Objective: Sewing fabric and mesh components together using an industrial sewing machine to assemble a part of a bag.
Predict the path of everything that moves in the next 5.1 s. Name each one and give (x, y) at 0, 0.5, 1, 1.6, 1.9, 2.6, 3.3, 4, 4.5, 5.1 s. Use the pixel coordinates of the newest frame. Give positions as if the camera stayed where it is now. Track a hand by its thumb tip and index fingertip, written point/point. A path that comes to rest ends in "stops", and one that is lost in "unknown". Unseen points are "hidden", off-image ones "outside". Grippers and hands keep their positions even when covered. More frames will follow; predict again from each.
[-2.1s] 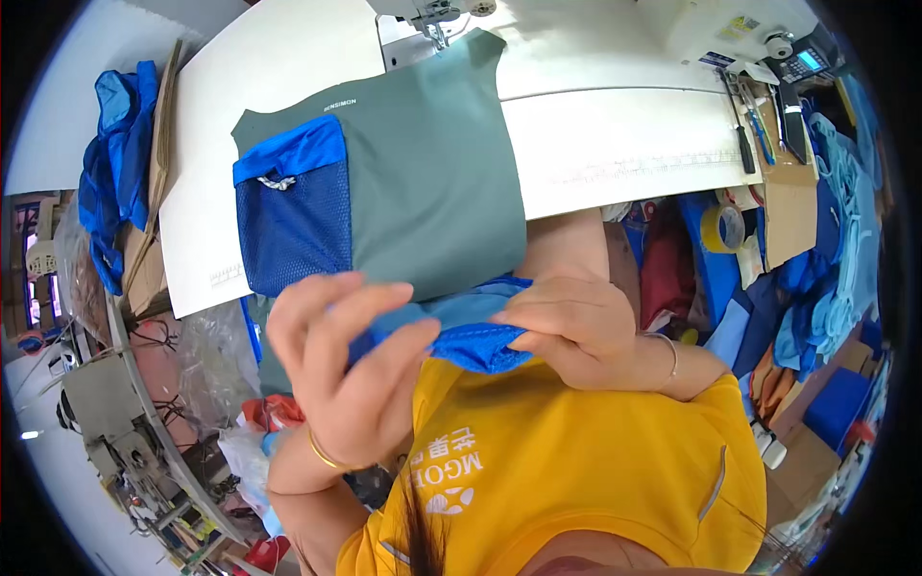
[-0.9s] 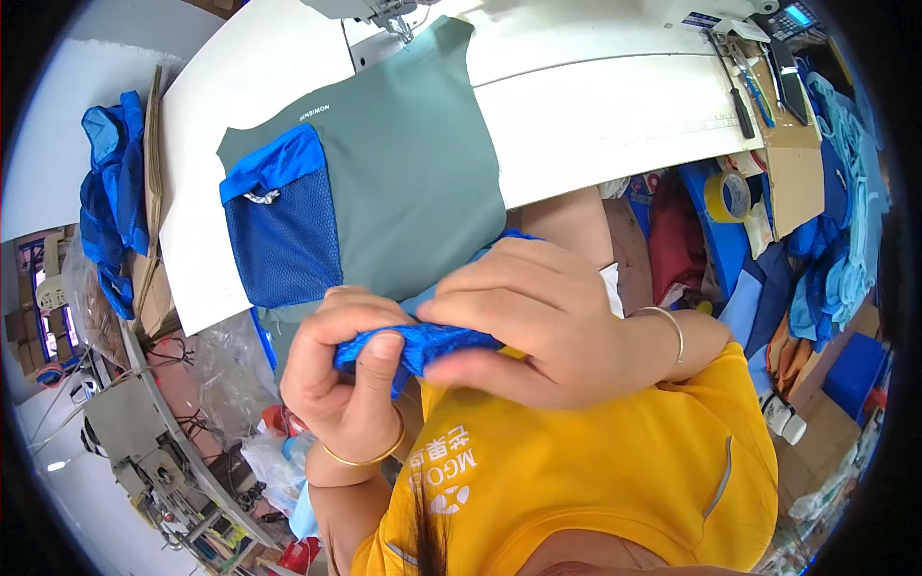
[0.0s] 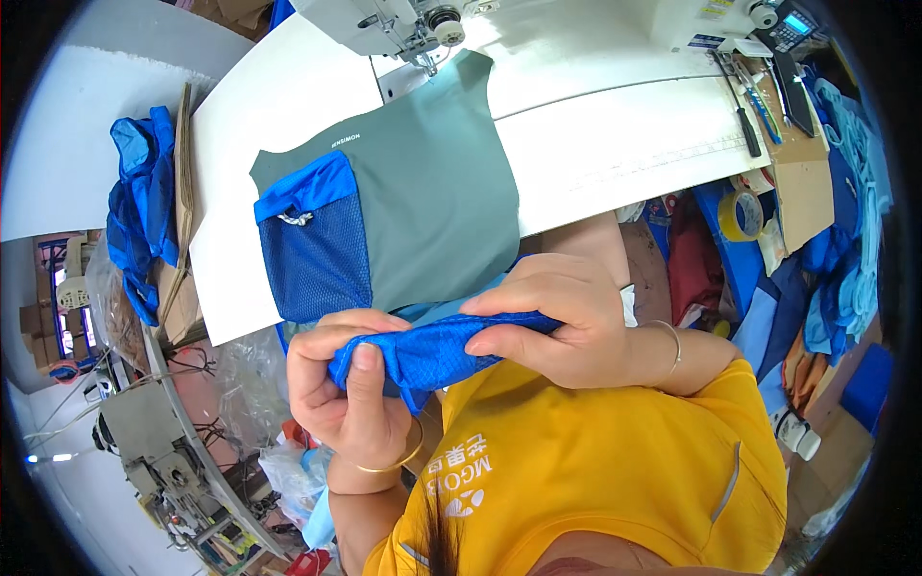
blue mesh drawstring pocket piece: (432, 350) (417, 347) (409, 239) (416, 241) (415, 237) (429, 232) (425, 237) (395, 207) (410, 201) (362, 171)
gray-green fabric panel with blue pocket: (395, 202) (395, 202) (395, 202) (395, 202) (395, 202) (395, 202) (395, 202) (404, 114) (461, 133) (285, 144)
left hand: (365, 345)/(366, 348) (341, 307)/(331, 298) (436, 145)/(436, 136) (443, 155)/(442, 141) (442, 140)/(439, 133) (444, 162)/(455, 146) (449, 182)/(459, 148) (454, 184)/(469, 153) (435, 136)/(439, 112) (433, 125)/(437, 95)
right hand: (473, 353)/(470, 313) (466, 366)/(468, 346) (456, 192)/(468, 204) (463, 207)/(475, 218) (461, 199)/(472, 216) (462, 197)/(472, 223) (465, 192)/(474, 218) (488, 127)/(472, 102) (461, 88)/(475, 75) (466, 78)/(488, 82)

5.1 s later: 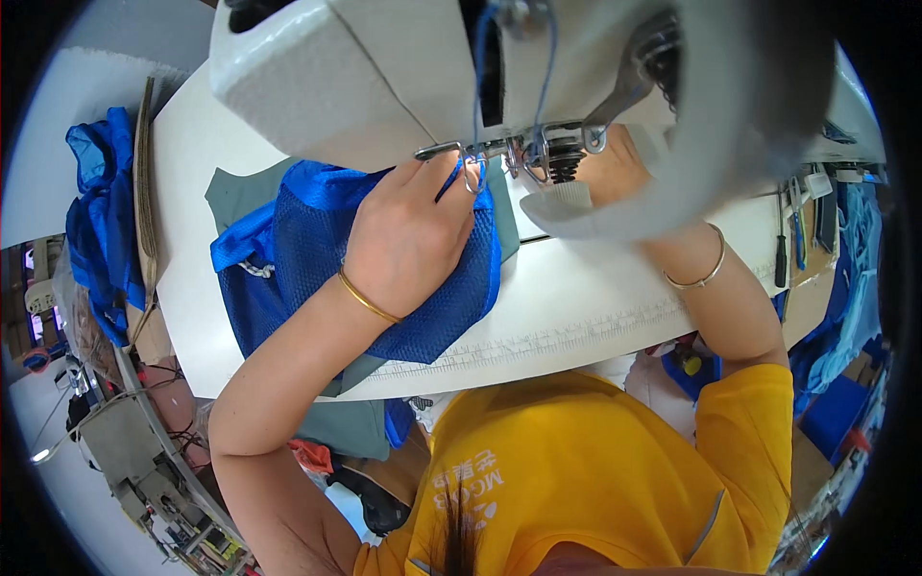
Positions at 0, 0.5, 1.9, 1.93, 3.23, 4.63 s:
blue mesh drawstring pocket piece: (367, 266) (383, 265) (411, 211) (409, 219) (370, 255) (369, 249)
gray-green fabric panel with blue pocket: (267, 245) (271, 239) (434, 313) (440, 316) (413, 364) (389, 354)
left hand: (460, 209)/(470, 171) (454, 199)/(463, 175) (416, 281)/(450, 257) (422, 291)/(455, 265) (468, 221)/(482, 184) (483, 229)/(485, 184)
right hand: (512, 153)/(535, 157) (499, 161)/(499, 145) (526, 367)/(526, 347) (525, 363)/(527, 345) (488, 242)/(489, 274) (525, 249)/(517, 211)

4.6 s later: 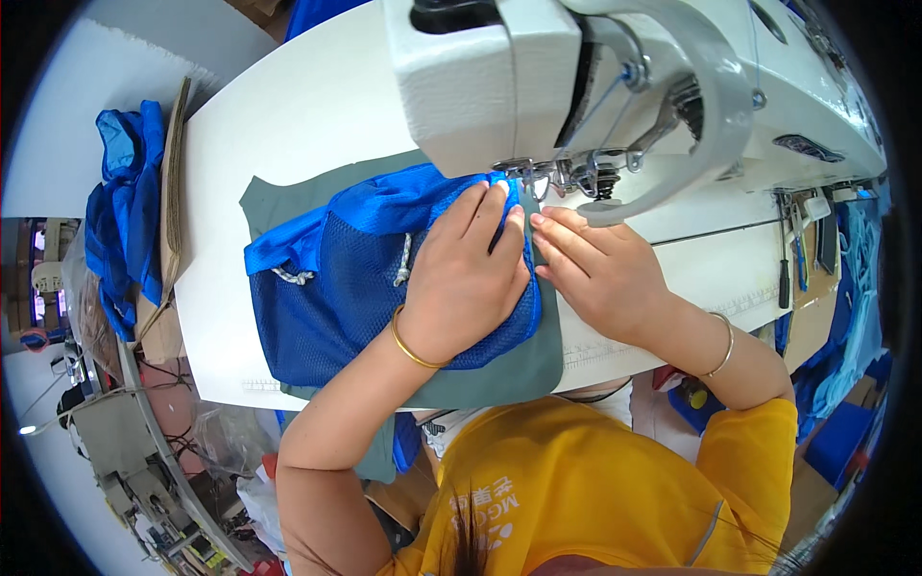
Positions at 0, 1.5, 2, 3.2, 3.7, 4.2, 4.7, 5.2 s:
blue mesh drawstring pocket piece: (403, 266) (406, 268) (407, 267) (402, 275) (402, 268) (399, 246) (395, 235) (406, 212)
gray-green fabric panel with blue pocket: (418, 367) (443, 373) (453, 373) (453, 373) (448, 369) (441, 358) (452, 350) (454, 315)
left hand: (512, 254)/(517, 212) (507, 239)/(517, 202) (485, 252)/(506, 219) (513, 271)/(512, 235) (513, 266)/(515, 227) (509, 244)/(508, 205) (503, 269)/(499, 223) (438, 269)/(477, 249)
right hand: (549, 274)/(544, 238) (546, 269)/(541, 230) (522, 262)/(536, 288) (524, 281)/(542, 307) (548, 299)/(542, 272) (549, 275)/(539, 249) (546, 275)/(534, 240) (544, 274)/(530, 238)

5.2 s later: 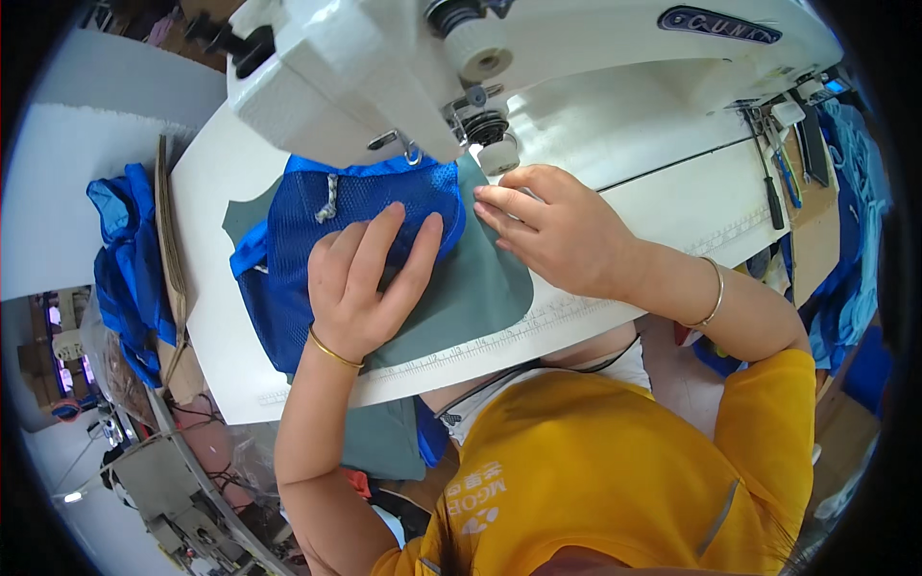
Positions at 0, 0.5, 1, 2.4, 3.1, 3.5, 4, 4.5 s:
blue mesh drawstring pocket piece: (360, 209) (377, 208) (379, 205) (413, 249) (414, 255) (445, 267) (403, 252) (396, 260)
gray-green fabric panel with blue pocket: (425, 295) (422, 281) (494, 238) stops
left hand: (398, 255)/(425, 226) (361, 245)/(375, 213) (415, 278)/(402, 257) (482, 315)/(487, 300) (492, 324)/(493, 307) (461, 226)/(478, 208) (483, 260)/(489, 229) (470, 215)/(462, 195)
right hand: (512, 242)/(486, 208) (515, 244)/(492, 216) (445, 273)/(418, 239) (542, 355)/(533, 327) (531, 327)/(512, 293) stops

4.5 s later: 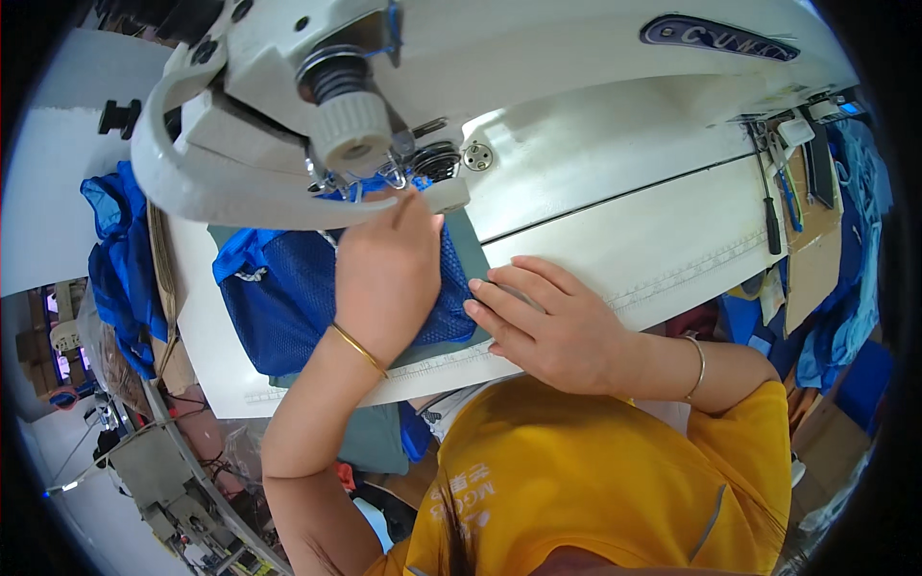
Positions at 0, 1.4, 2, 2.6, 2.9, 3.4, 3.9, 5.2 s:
blue mesh drawstring pocket piece: (367, 274) (359, 280) (363, 284) (384, 250) (367, 262) (367, 267) (371, 266) (358, 253)
gray-green fabric panel with blue pocket: (464, 252) (467, 246) (450, 254) (478, 261) (477, 266) (477, 262) (481, 267) (475, 248)
blue and yellow handled snips: (789, 197) (789, 197) (789, 197) (690, 169) (618, 157) (485, 152) hidden (462, 173)
left hand: (444, 228)/(435, 207) (454, 241)/(437, 207) (454, 306)/(446, 268) (479, 308)/(458, 262) (479, 311)/(425, 213) (483, 319)/(430, 209) (485, 320)/(436, 217) (484, 298)/(436, 205)
right hand: (509, 342)/(482, 306) (504, 346)/(482, 306) (490, 350)/(471, 310) (792, 193)/(799, 177) (702, 207)/(692, 177) (486, 177)/(477, 161) (483, 181)/(472, 169) (495, 172)/(486, 167)

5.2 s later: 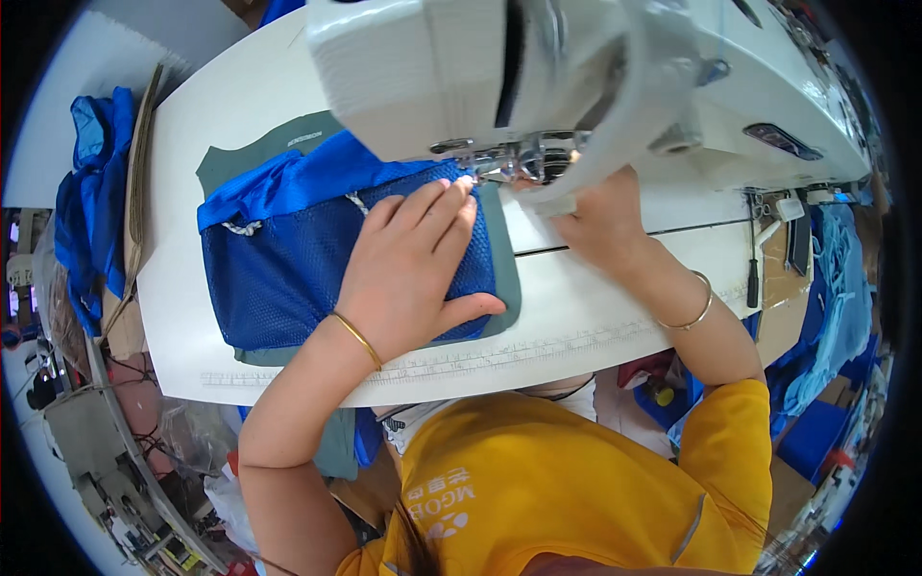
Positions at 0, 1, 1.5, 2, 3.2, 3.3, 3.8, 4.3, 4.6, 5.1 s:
blue mesh drawstring pocket piece: (375, 238) (408, 239) (416, 247) (403, 261) (380, 184) (374, 175) (460, 182) (332, 194) (456, 198) (415, 201)
gray-green fabric panel with blue pocket: (501, 256) (490, 266) (488, 253) (340, 293) (304, 212) (301, 209) (287, 244) (280, 209) (277, 221) (284, 235)
blue and yellow handled snips: (507, 180) (720, 251) (773, 279) stops
left hand: (495, 307)/(468, 206) (456, 330)/(472, 305) (454, 334)/(479, 305) (464, 337)/(486, 313) (453, 256)/(471, 233) (448, 241)/(466, 223) (451, 224)/(455, 204) (432, 216)/(455, 198) (435, 217)/(460, 190) (405, 199)/(427, 175)
right hand: (530, 187)/(523, 180) (720, 266)/(729, 242) (521, 329)/(505, 298) (525, 340)/(507, 309) (502, 253)/(498, 227) (503, 246)/(505, 227) (502, 248)/(509, 232) (498, 244)/(504, 235) (499, 235)/(503, 232) (487, 257)/(491, 226)

